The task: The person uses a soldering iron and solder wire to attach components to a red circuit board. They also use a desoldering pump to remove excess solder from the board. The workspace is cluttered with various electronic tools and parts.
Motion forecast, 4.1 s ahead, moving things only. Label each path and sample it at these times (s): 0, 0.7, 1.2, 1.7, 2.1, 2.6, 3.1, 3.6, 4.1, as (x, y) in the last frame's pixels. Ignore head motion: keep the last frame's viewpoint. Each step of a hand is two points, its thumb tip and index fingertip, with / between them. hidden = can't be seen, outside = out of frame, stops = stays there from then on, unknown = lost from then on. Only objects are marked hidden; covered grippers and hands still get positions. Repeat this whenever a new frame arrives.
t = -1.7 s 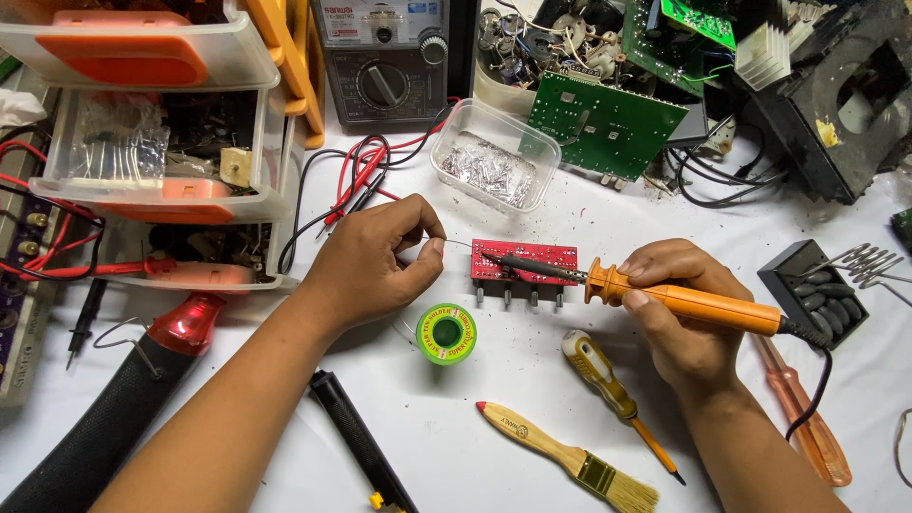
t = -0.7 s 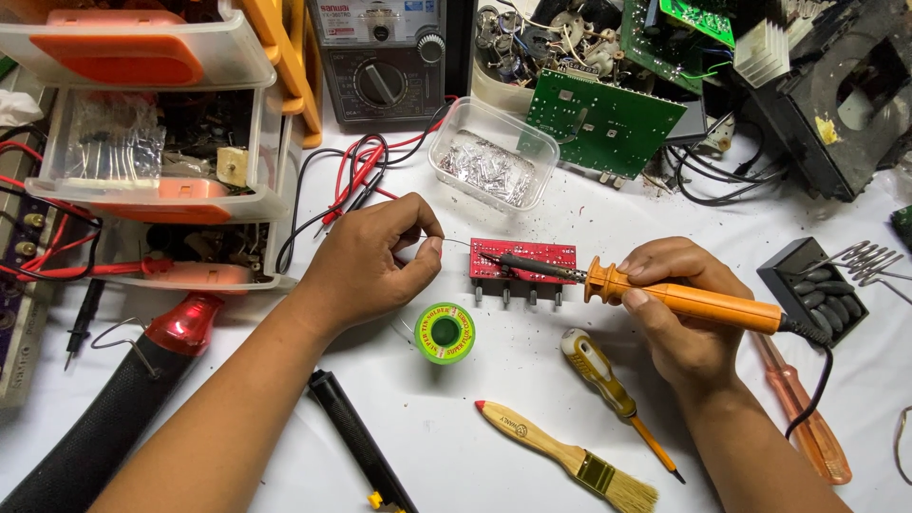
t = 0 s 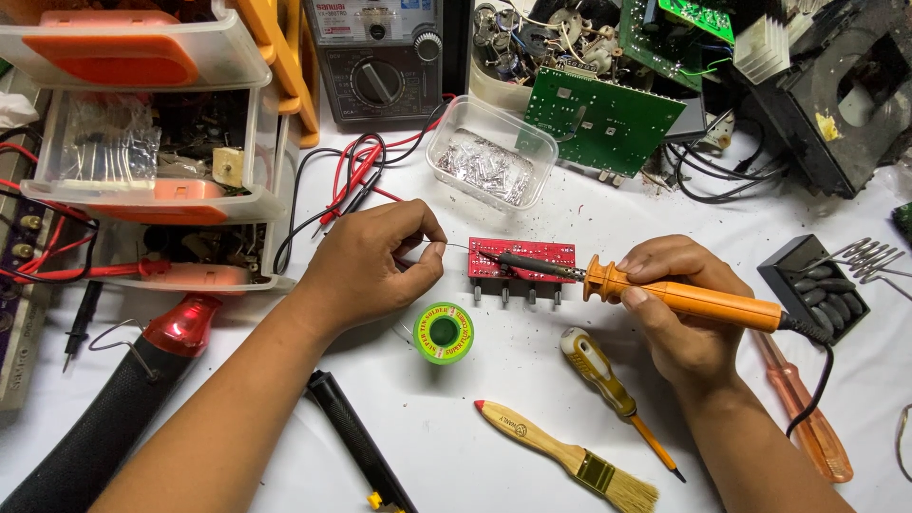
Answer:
orange soldering iron: (643, 291) (641, 291) (643, 291) (642, 291) (642, 290) (642, 290) (641, 291) (648, 289) (667, 283)
right hand: (632, 290)/(636, 279) (630, 291)/(634, 279) (631, 292)/(635, 278) (630, 291)/(635, 279) (632, 290)/(636, 279) (631, 291)/(635, 280) (631, 290)/(635, 279) (639, 290)/(644, 276) (664, 286)/(669, 272)

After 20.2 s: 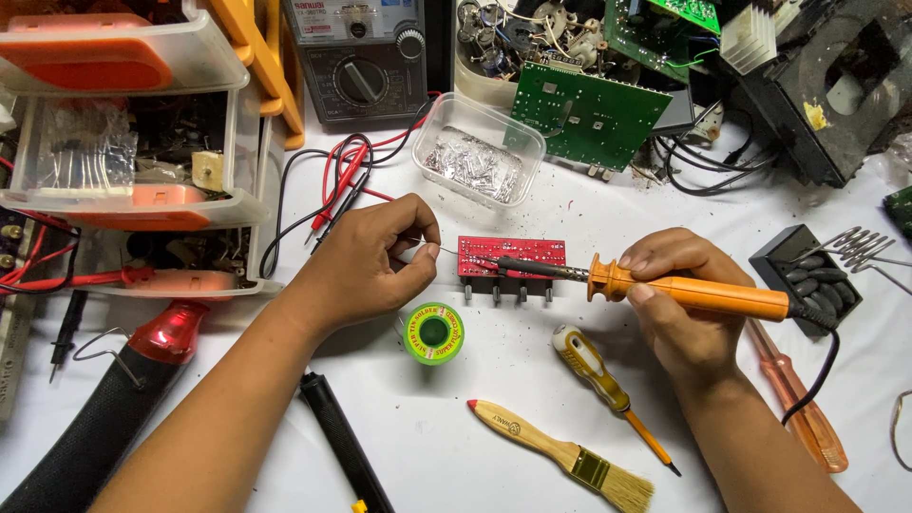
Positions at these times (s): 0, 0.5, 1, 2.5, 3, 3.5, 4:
orange soldering iron: (646, 288) (632, 290) stops
right hand: (641, 289)/(646, 277) (617, 289)/(625, 280) (618, 290)/(621, 279) (617, 291)/(624, 279) (617, 290)/(622, 279) (617, 291)/(624, 282) (616, 295)/(622, 286)

